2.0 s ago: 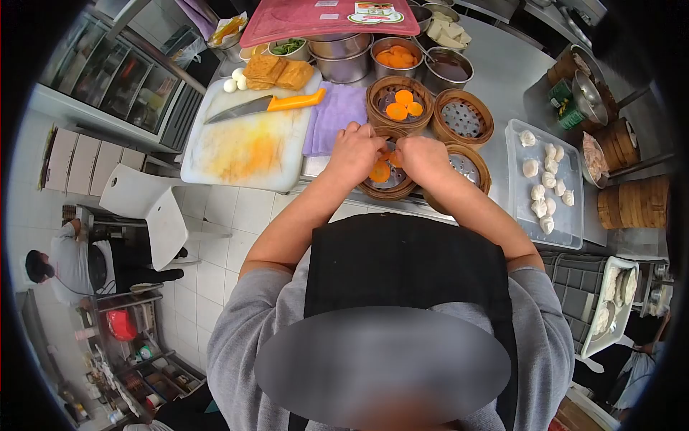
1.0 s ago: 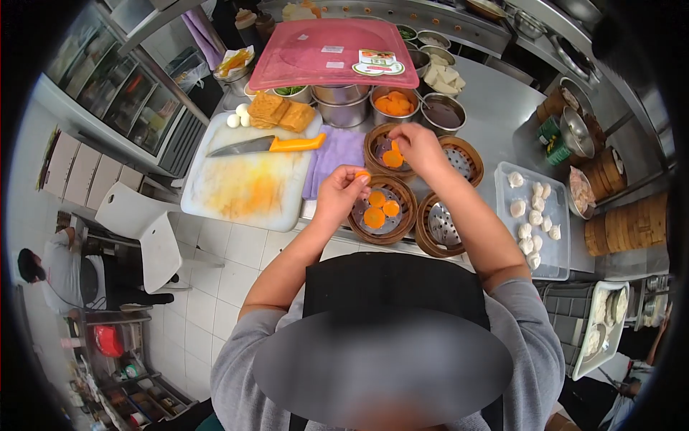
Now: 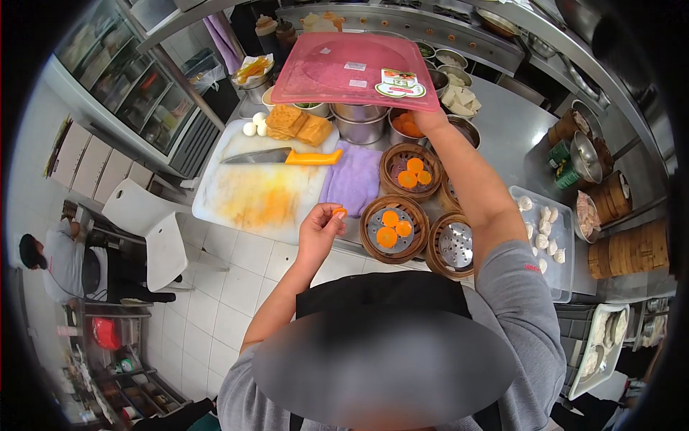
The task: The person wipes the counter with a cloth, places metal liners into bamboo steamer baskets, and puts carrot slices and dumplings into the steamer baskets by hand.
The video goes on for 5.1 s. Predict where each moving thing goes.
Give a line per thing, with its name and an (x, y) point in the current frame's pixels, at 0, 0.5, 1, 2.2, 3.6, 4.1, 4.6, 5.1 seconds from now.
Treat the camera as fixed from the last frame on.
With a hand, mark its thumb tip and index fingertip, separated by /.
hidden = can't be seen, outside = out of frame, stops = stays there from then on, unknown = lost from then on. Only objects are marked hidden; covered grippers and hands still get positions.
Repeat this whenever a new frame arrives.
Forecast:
small carrot slice: (339, 211) (332, 220) (351, 208) (472, 214) hidden (449, 250) (457, 261) (457, 261)
round carrot slice: hidden hidden (410, 113) (457, 222) (448, 245) stops
left hand: (342, 212)/(340, 206) (335, 219)/(334, 213) (350, 204)/(350, 202) (466, 210)/(466, 208) (458, 227)/(456, 221) (456, 218)/(453, 210) (453, 238)/(453, 229) (454, 228)/(458, 216)
right hand: (408, 100)/(406, 89) (407, 109)/(406, 101) (415, 112)/(417, 105) (471, 214)/(473, 213) (469, 241)/(466, 236) (457, 246)/(458, 242) (465, 252)/(465, 249) (491, 222)/(488, 210)

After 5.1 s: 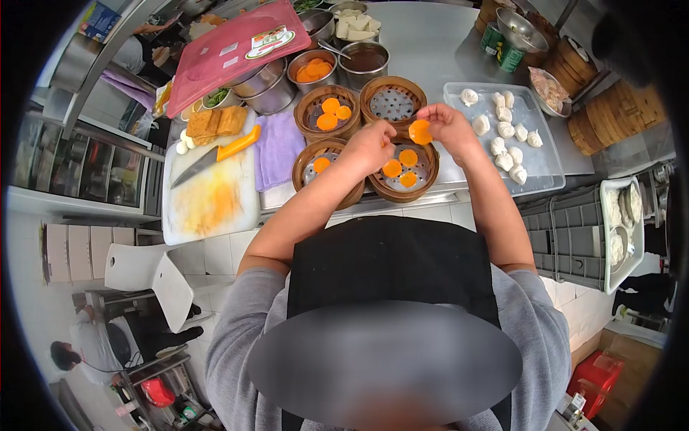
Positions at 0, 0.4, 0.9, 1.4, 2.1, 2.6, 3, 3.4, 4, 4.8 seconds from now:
large carrot slice: (421, 131) (391, 94) hidden hidden hidden hidden (395, 98) stops
small carrot slice: hidden (369, 118) (345, 111) (282, 152) (280, 136) (284, 121) hidden hidden hidden hidden
round carrot slice: hidden hidden hidden hidden hidden hidden (360, 52) (379, 102) (386, 109) (381, 108)
left hand: (389, 147)/(388, 134) (364, 115)/(361, 104) (341, 107)/(342, 100) (276, 149)/(276, 142) (275, 136)/(275, 129) (279, 118)/(279, 112) (306, 64)/(306, 57) (357, 67)/(357, 63) (380, 107)/(389, 97) (370, 101)/(375, 89)
right hand: (425, 124)/(417, 114) (393, 82)/(388, 77) (369, 107)/(366, 105) (313, 60)/(311, 59) (308, 56)/(308, 53) (306, 55)/(315, 49) (362, 49)/(366, 49) (387, 102)/(387, 97) (404, 104)/(403, 100) (411, 98)/(412, 89)

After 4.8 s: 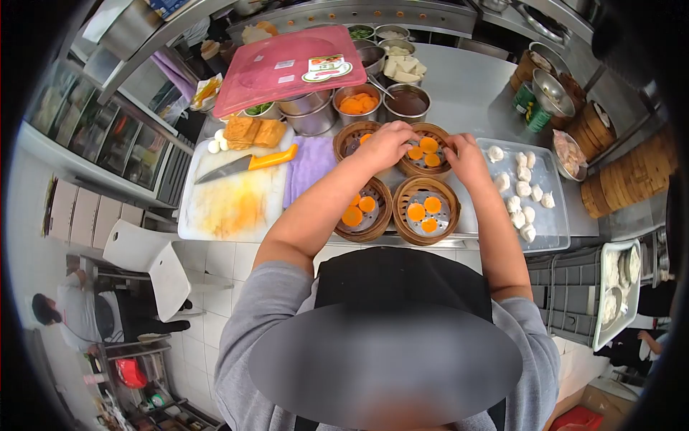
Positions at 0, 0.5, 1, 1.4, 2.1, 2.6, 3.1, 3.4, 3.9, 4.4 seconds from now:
white dumpling: (527, 232) (527, 232) (527, 232) (527, 232) (527, 232) hidden hidden hidden (489, 203) (477, 198)
white dumpling: (529, 214) (529, 214) (529, 214) (529, 214) (529, 214) (526, 219) (523, 223) (527, 218) (477, 188) (460, 185)
white dumpling: (518, 219) (518, 219) (518, 219) (518, 219) (518, 219) (518, 219) (518, 219) (517, 209) (443, 165) (418, 197)
left hand: (408, 146)/(415, 136) (323, 161)/(320, 144) (324, 179)/(325, 159) (321, 176)/(318, 157) (316, 189)/(317, 175) (290, 172)/(288, 160) (445, 183)/(452, 177) (495, 201)/(493, 192) (437, 162)/(443, 158) (421, 203)/(418, 187)
right hand: (445, 149)/(448, 140) (449, 165)/(458, 147) (460, 194)/(465, 180) (456, 204)/(460, 189) (526, 222)/(538, 202) (518, 232)/(528, 211) (512, 228)/(521, 209) (510, 221)/(517, 208) (490, 186)/(476, 174) (464, 178)/(456, 174)

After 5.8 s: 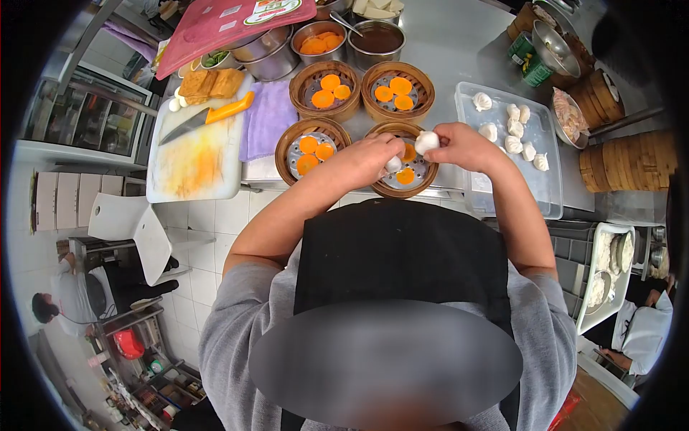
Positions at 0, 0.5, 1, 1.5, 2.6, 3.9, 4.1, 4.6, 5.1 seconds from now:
white dumpling: hidden hidden (441, 149) (432, 157) (410, 171) stops
white dumpling: (426, 142) (402, 145) (405, 153) stops
white dumpling: (498, 156) (498, 156) (498, 156) (498, 156) (498, 156) (508, 164) (526, 168) (526, 184) (507, 150)
white dumpling: (514, 144) (514, 144) (514, 144) (514, 144) (514, 144) (512, 145) (519, 147) (519, 166) (495, 126)
white dumpling: (489, 133) (489, 133) (489, 133) (489, 133) (489, 133) (489, 133) (479, 153) (462, 122) (442, 88)
left hand: (385, 169)/(400, 151) (384, 167)/(396, 139) (384, 173)/(413, 135) (385, 172)/(414, 146) (381, 168)/(416, 140) (460, 160)/(471, 143) (486, 148)/(495, 132) (481, 153)/(486, 146) (445, 88)/(447, 75)
right hand: (428, 154)/(433, 146) (408, 159)/(422, 144) (448, 124)/(429, 133) (431, 154)/(424, 139) (407, 183)/(425, 166) (510, 148)/(510, 133) (534, 146)/(520, 133) (532, 160)/(521, 154) (508, 120)/(499, 116)

